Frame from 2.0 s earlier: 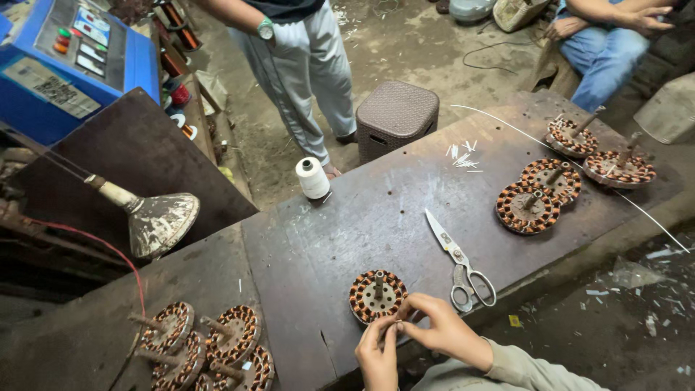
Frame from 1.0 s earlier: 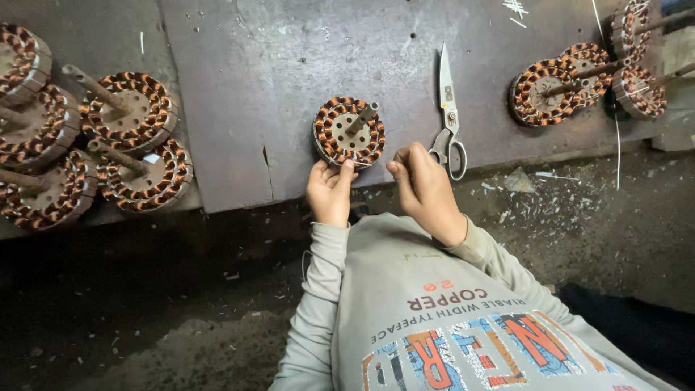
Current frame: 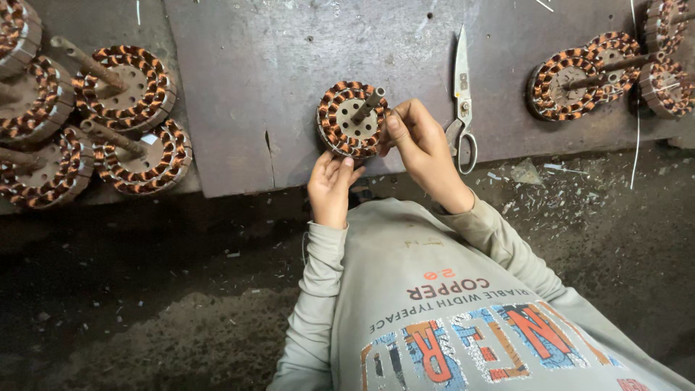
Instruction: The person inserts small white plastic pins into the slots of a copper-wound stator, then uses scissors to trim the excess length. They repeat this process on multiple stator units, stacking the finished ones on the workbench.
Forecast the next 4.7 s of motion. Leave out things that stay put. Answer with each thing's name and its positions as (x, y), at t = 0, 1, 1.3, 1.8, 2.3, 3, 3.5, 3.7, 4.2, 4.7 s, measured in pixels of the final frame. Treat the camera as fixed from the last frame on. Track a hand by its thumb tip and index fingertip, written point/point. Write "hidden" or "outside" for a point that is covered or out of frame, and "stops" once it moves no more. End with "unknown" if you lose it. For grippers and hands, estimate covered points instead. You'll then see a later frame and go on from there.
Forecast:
copper-wound stator with shaft: (353, 119) (348, 118) (346, 117) (344, 114) (345, 110) (340, 86) (337, 72) (335, 72) (326, 69) (314, 85)
left hand: (347, 162)/(340, 147) (344, 146)/(347, 137) (340, 152)/(339, 139) (330, 155)/(323, 143) (334, 151)/(325, 142) (337, 113)/(326, 108) (327, 103)/(315, 95) (326, 101)/(316, 95) (320, 95)/(308, 89) (302, 131)/(293, 124)
right hand: (391, 120)/(389, 128) (367, 131)/(377, 132) (363, 133)/(369, 129) (349, 157)/(348, 145) (355, 159)/(347, 145) (341, 146)/(344, 139) (342, 120)/(342, 113) (339, 119)/(342, 108) (331, 132)/(328, 114) outside

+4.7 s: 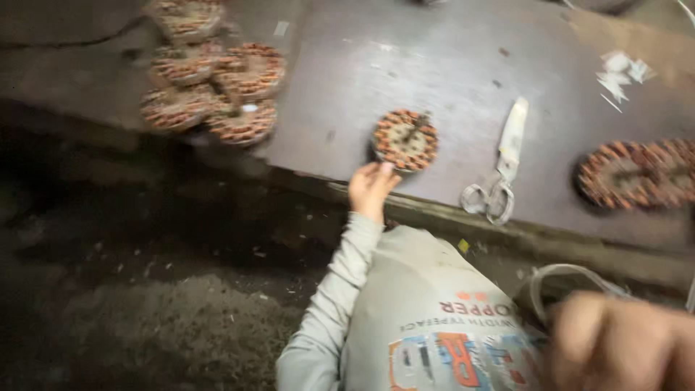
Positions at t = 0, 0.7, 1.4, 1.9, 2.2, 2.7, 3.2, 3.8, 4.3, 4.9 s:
copper-wound stator with shaft: (405, 141) (423, 142) (425, 148) (424, 148) (431, 145) (424, 135) stops
small white plastic pin: hidden hidden hidden (599, 117) (585, 143) (455, 141) (440, 142) (440, 142) (438, 144) (436, 148)
left hand: (387, 170)/(380, 165) (409, 170)/(398, 161) (393, 206)/(379, 197) (410, 157)/(405, 147) (409, 152)/(407, 148) (408, 158)/(405, 151) (413, 157)/(411, 151) (414, 157)/(413, 150) (415, 158)/(413, 151) (412, 158)/(413, 157)
right hand: (608, 379)/(588, 373) (494, 222)/(497, 236) (609, 106)/(628, 99) (597, 121)/(615, 116) (579, 146)/(585, 140) (455, 149)/(454, 141) (441, 149)/(438, 143) (442, 148)/(439, 145) (439, 150)/(437, 145) (432, 154)/(433, 151)

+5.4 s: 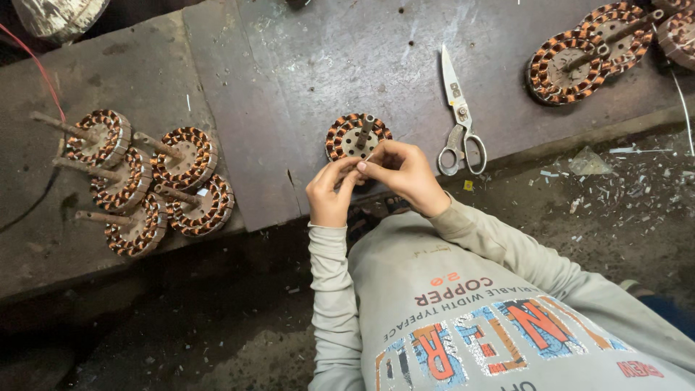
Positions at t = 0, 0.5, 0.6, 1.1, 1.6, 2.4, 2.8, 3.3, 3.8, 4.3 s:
left hand: (356, 169)/(355, 159) (347, 175)/(343, 168) (343, 180)/(335, 168) (324, 174)/(322, 166) (341, 171)/(339, 163) (334, 188)/(333, 179) (331, 189)/(326, 179) (336, 184)/(320, 169) (349, 192)/(337, 186) (362, 173)/(356, 166)
right hand: (363, 167)/(368, 168) (363, 163)/(369, 159) (363, 162)/(369, 159) (356, 154)/(359, 152) (355, 152)/(358, 149) (368, 139)/(371, 137) (450, 97)/(447, 97) outside outside (451, 125)/(452, 106)

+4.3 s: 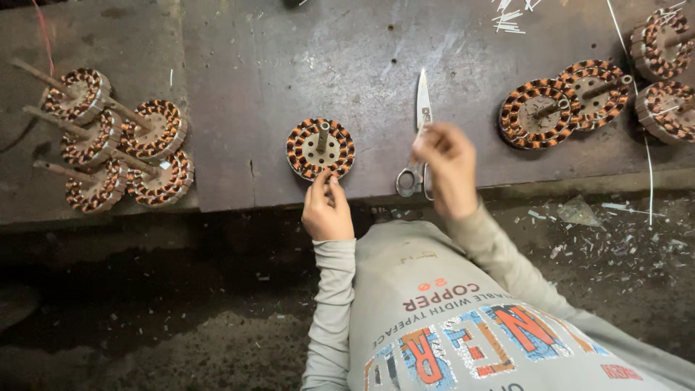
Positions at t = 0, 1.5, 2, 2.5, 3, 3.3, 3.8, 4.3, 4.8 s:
small white plastic pin: (420, 135) outside outside (517, 82) (560, 156) (581, 193) (519, 218) (474, 237) (455, 240)
left hand: (330, 177)/(326, 170) (493, 227)/(473, 185) (482, 210)/(474, 210) (522, 257)/(488, 208) (498, 249)/(490, 245) (487, 277)/(508, 257) (499, 232)/(506, 230) (367, 305)/(384, 292) (358, 302)/(369, 285)
right hand: (420, 143)/(424, 125) outside outside (469, 3)/outside (524, 117)/(537, 113) (575, 192)/(576, 191) (492, 188)/(500, 186) (475, 245)/(476, 223) (454, 243)/(456, 228)

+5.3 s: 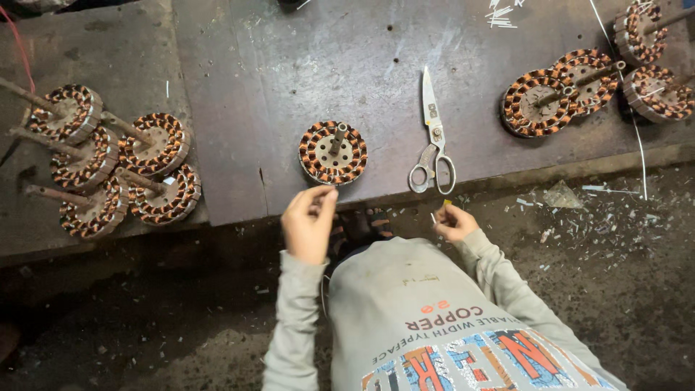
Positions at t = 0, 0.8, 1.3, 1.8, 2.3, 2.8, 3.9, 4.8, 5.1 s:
small white plastic pin: (433, 218) (411, 213) (379, 159) (374, 157) (373, 157) (372, 156) hidden (367, 140) (371, 137)
left hand: (332, 194)/(327, 189) (347, 174)/(336, 169) (355, 175)/(351, 168) (359, 170)/(356, 163) (360, 170)/(356, 161) (360, 169)/(356, 158) (356, 176)/(356, 170) (352, 158)/(350, 149) (355, 158)/(351, 147)
right hand: (432, 226)/(435, 217) (413, 220)/(414, 210) (380, 169)/(382, 159) (383, 157)/(382, 155) (381, 160)/(383, 158) (379, 159)/(381, 158) (374, 170)/(379, 156) (367, 143)/(377, 135) (374, 141)/(372, 135)

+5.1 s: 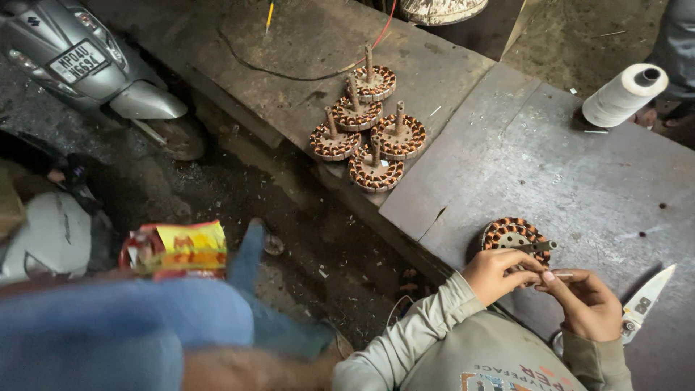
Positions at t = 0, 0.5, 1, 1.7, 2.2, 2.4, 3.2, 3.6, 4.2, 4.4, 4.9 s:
copper-wound stator with shaft: (515, 248) (515, 248) (515, 248) (515, 248) (515, 248) (515, 248) (515, 248) (515, 248) (541, 258) stops
small white plastic pin: (560, 275) (553, 274) (566, 272) (556, 280) (547, 273) (543, 273) (528, 273) (541, 274) hidden hidden hidden
left hand: (535, 275)/(538, 265) (528, 274)/(537, 265) (531, 272)/(537, 268) (534, 275)/(539, 268) (533, 274)/(540, 266) (531, 272)/(537, 265) (535, 298)/(540, 288) (548, 315)/(552, 305) (514, 307)/(493, 279) stops
right hand: (552, 280)/(555, 276) (546, 280)/(551, 273) (551, 275)/(576, 267) (546, 283)/(568, 275) (551, 279)/(561, 273) (557, 276)/(569, 278) (558, 310)/(560, 296) (542, 297)/(548, 287) (548, 293)/(549, 284) (547, 291)/(550, 283) (540, 294)/(543, 283)

